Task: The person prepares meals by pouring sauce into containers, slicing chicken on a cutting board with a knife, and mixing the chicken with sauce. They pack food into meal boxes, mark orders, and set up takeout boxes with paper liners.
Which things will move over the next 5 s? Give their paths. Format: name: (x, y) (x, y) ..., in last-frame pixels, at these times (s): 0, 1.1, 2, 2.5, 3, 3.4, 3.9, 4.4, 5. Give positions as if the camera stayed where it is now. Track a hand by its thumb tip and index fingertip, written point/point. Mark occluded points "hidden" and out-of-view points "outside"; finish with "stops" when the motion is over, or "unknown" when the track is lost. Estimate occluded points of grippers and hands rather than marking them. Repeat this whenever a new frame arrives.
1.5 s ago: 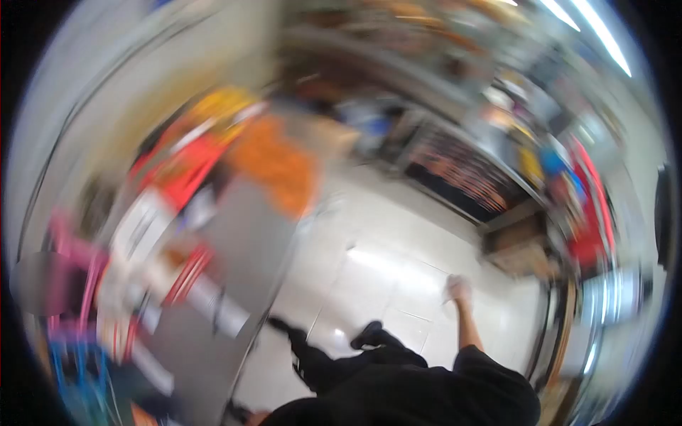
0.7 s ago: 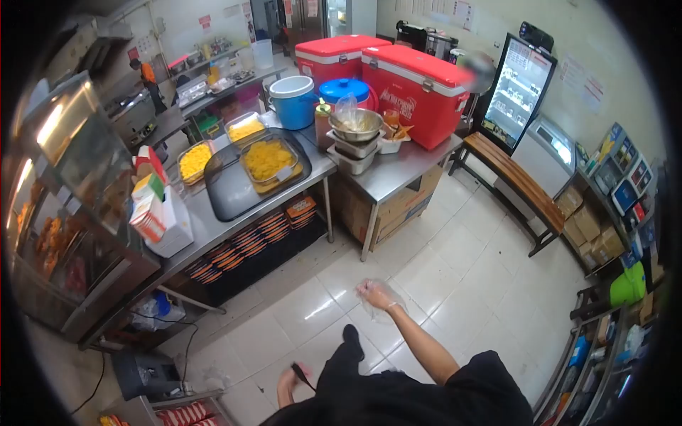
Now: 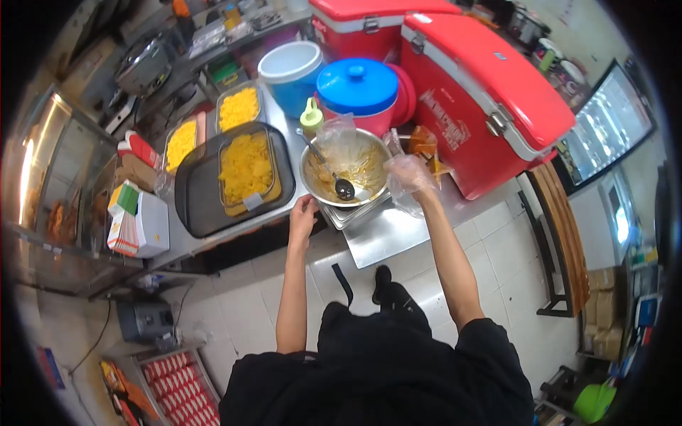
round steel mixing bowl: (345, 167) (446, 199) (430, 205) (430, 205) (426, 222) (440, 207) stops
square steel pan with crumpled sauce bag: (343, 211) (262, 169) (372, 66) (252, 196) (266, 224) (265, 217) (329, 210) (384, 251) (389, 229)
left hand: (313, 200)/(313, 197) (234, 201)/(237, 208) (321, 76)/(322, 78) (227, 225)/(229, 228) (245, 247)/(246, 249) (244, 239)/(245, 242) (294, 228)/(295, 230) (360, 264)/(359, 268) (321, 203)/(324, 201)
right hand: (387, 165)/(392, 170) (490, 220)/(494, 221) (481, 202)/(478, 206) (395, 195)/(398, 202) (432, 248)/(423, 256) (446, 237)/(443, 237) (433, 228)/(423, 235) (414, 247)/(418, 250) (417, 111)/(427, 123)

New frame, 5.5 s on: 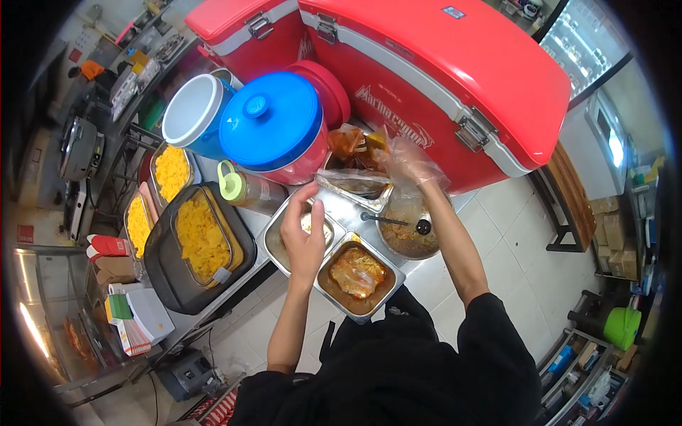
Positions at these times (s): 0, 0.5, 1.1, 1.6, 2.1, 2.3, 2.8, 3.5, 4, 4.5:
small black ladle: (411, 225) (411, 225) (411, 225) (411, 225) (411, 225) (411, 225) (411, 225) (425, 237) (436, 246) (414, 213)
plastic pouch of orange sauce: (368, 149) (370, 141) (361, 143) (368, 134) (432, 155) (387, 180) (507, 240) (522, 267) (518, 263) (525, 265)
crumpled clear plastic glove: (405, 202) (405, 202) (405, 202) (405, 202) (405, 202) (405, 202) (405, 202) (405, 202) (409, 200) (448, 224)
left hand: (317, 204)/(316, 191) (373, 193)/(367, 196) (381, 199)/(375, 195) (385, 198)/(383, 194) (331, 163)/(317, 139) (346, 189)/(342, 185) (492, 282)/(495, 273) (397, 241)/(388, 233) (410, 243)/(403, 241) (359, 237)/(358, 248)
right hand: (381, 153)/(389, 150) (385, 143)/(390, 147) (370, 144)/(377, 154) (367, 116)/(376, 123) (424, 115)/(400, 101) (451, 132)/(455, 89) (461, 260)/(460, 232) (514, 278)/(507, 249) (509, 283)/(501, 251) (519, 286)/(505, 254)

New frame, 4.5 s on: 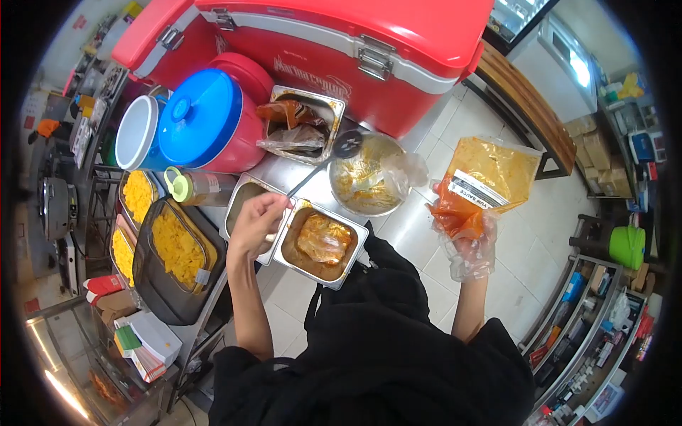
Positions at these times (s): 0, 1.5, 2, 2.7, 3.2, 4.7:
small black ladle: (332, 158) (223, 257) (222, 251) (225, 249) (230, 239) (234, 240)
plastic pouch of orange sauce: (482, 185) (235, 207) (222, 208) (240, 197) (234, 192) (227, 183)
left hand: (287, 198)/(291, 210) (241, 282)/(249, 285) (238, 277)/(246, 279) (235, 271)/(235, 270) (234, 264)/(243, 261) (242, 263)/(241, 259)
right hand: (480, 211)/(458, 180) (248, 218)/(256, 218) (234, 217)/(241, 215) (250, 208)/(255, 203) (241, 208)/(243, 196) (237, 191)/(239, 171)

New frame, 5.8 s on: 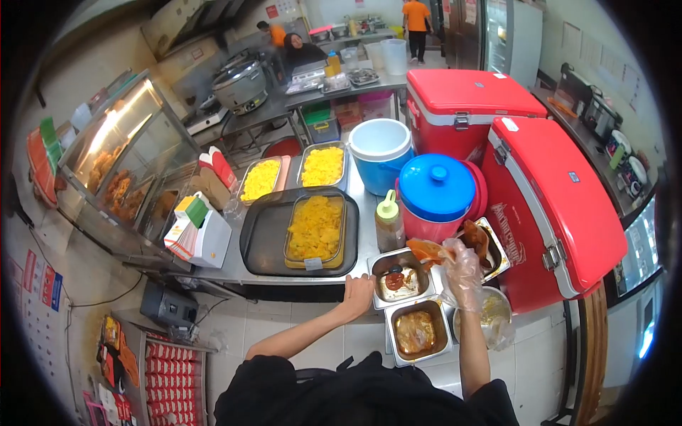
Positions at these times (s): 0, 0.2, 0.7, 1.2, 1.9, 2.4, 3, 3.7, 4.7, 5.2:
square steel mixing pan: (401, 278) (401, 278) (401, 278) (401, 278) (401, 278) (401, 278) (401, 278) (401, 278) (192, 328) (138, 353)
small black ladle: (390, 274) (390, 270) (382, 269) (389, 270) (375, 266) (375, 269) (382, 267) (417, 282) (230, 315) (165, 349)
plastic pouch of orange sauce: (429, 251) (427, 251) (421, 256) (501, 303) (498, 318) (490, 306) (487, 307) (487, 307) hidden hidden
left hand: (369, 287)/(370, 283) (371, 285)/(371, 281) (372, 284)/(372, 282) (380, 282)/(378, 279) (376, 277)/(374, 277) (377, 278)/(374, 277) (378, 277)/(375, 276) (387, 300)/(390, 304) (189, 341)/(188, 340) (140, 365)/(141, 365)
right hand: (447, 257)/(447, 248) (447, 259)/(450, 249) (444, 268)/(443, 259) (511, 317)/(509, 315) (501, 337)/(509, 334) (501, 318)/(504, 325) (486, 324)/(491, 321) (403, 289)/(401, 300) (204, 321)/(207, 319) (137, 336)/(139, 337)

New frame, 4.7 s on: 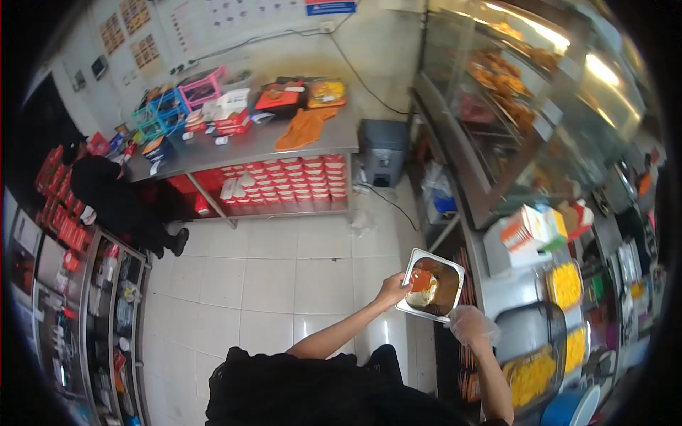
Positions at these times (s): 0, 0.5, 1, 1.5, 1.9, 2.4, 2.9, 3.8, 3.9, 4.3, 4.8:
square steel mixing pan: (432, 285) (337, 166) (268, 127) (263, 124) (265, 125) (265, 124) (267, 122) (267, 122) (269, 122) (270, 124) (266, 119)
small black ladle: (440, 304) (351, 191) (287, 147) (287, 147) (287, 147) (287, 147) (287, 147) (283, 134) (272, 137) stops
sliced fried chicken pieces: hidden (272, 97) (272, 97) (272, 97) (271, 95) (260, 109) (264, 123) stops
left hand: (412, 285)/(410, 277) (320, 169)/(319, 168) (255, 128)/(255, 130) (249, 120)/(251, 123) (251, 120)/(253, 124) (253, 119)/(254, 122) (245, 123)/(245, 129) (253, 121)/(251, 125) (249, 121)/(247, 126) (251, 119)/(252, 126) (250, 116)/(252, 123)
right hand: (456, 319)/(457, 320) (367, 164)/(367, 166) (273, 108)/(276, 104) (260, 93)/(261, 83) (264, 91)/(266, 91) (254, 94)/(254, 97) (274, 90)/(275, 91) (271, 115)/(275, 117) (268, 120)/(271, 121) (265, 115)/(270, 117) (272, 121)/(274, 121)

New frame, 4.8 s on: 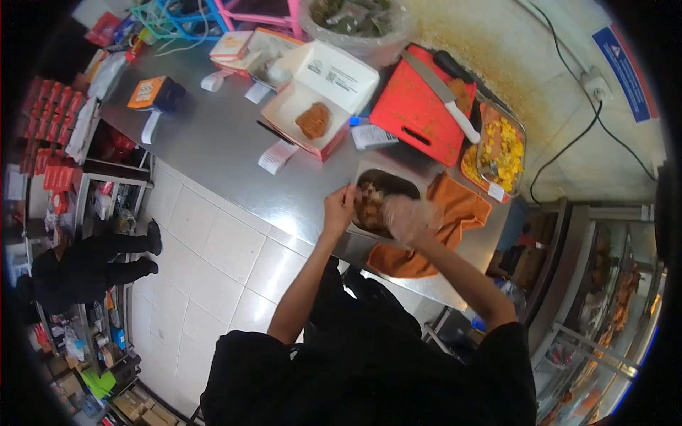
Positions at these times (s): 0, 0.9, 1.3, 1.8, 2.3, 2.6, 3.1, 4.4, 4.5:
square steel mixing pan: (384, 200) (377, 208) (381, 206) (380, 210) (382, 209) (382, 214) stops
small black ladle: (383, 216) (393, 208) (389, 214) (384, 222) (381, 217) (378, 213) (417, 230) stops
breaded fried chicken fillet: (459, 95) (459, 95) (459, 95) (459, 95) (459, 95) (459, 95) (460, 87) (441, 118) (441, 118)
white-handled kitchen knife: (441, 95) (441, 95) (441, 95) (441, 95) (441, 95) (441, 95) (441, 95) (441, 130) (443, 128)
left hand: (353, 183)/(351, 199) (346, 189)/(342, 205) (351, 185)/(347, 200) (348, 188)/(346, 203) (357, 183)/(349, 200) (354, 188)/(350, 199) (346, 162)/(348, 164) (463, 89)/(464, 76) unknown
right hand: (393, 215)/(396, 215) (393, 220)/(403, 221) (381, 230)/(389, 226) (393, 218)/(396, 218) (392, 230)/(393, 227) (393, 220)/(398, 219) (460, 91)/(470, 101) (470, 148)/(464, 171) (469, 142)/(465, 168)

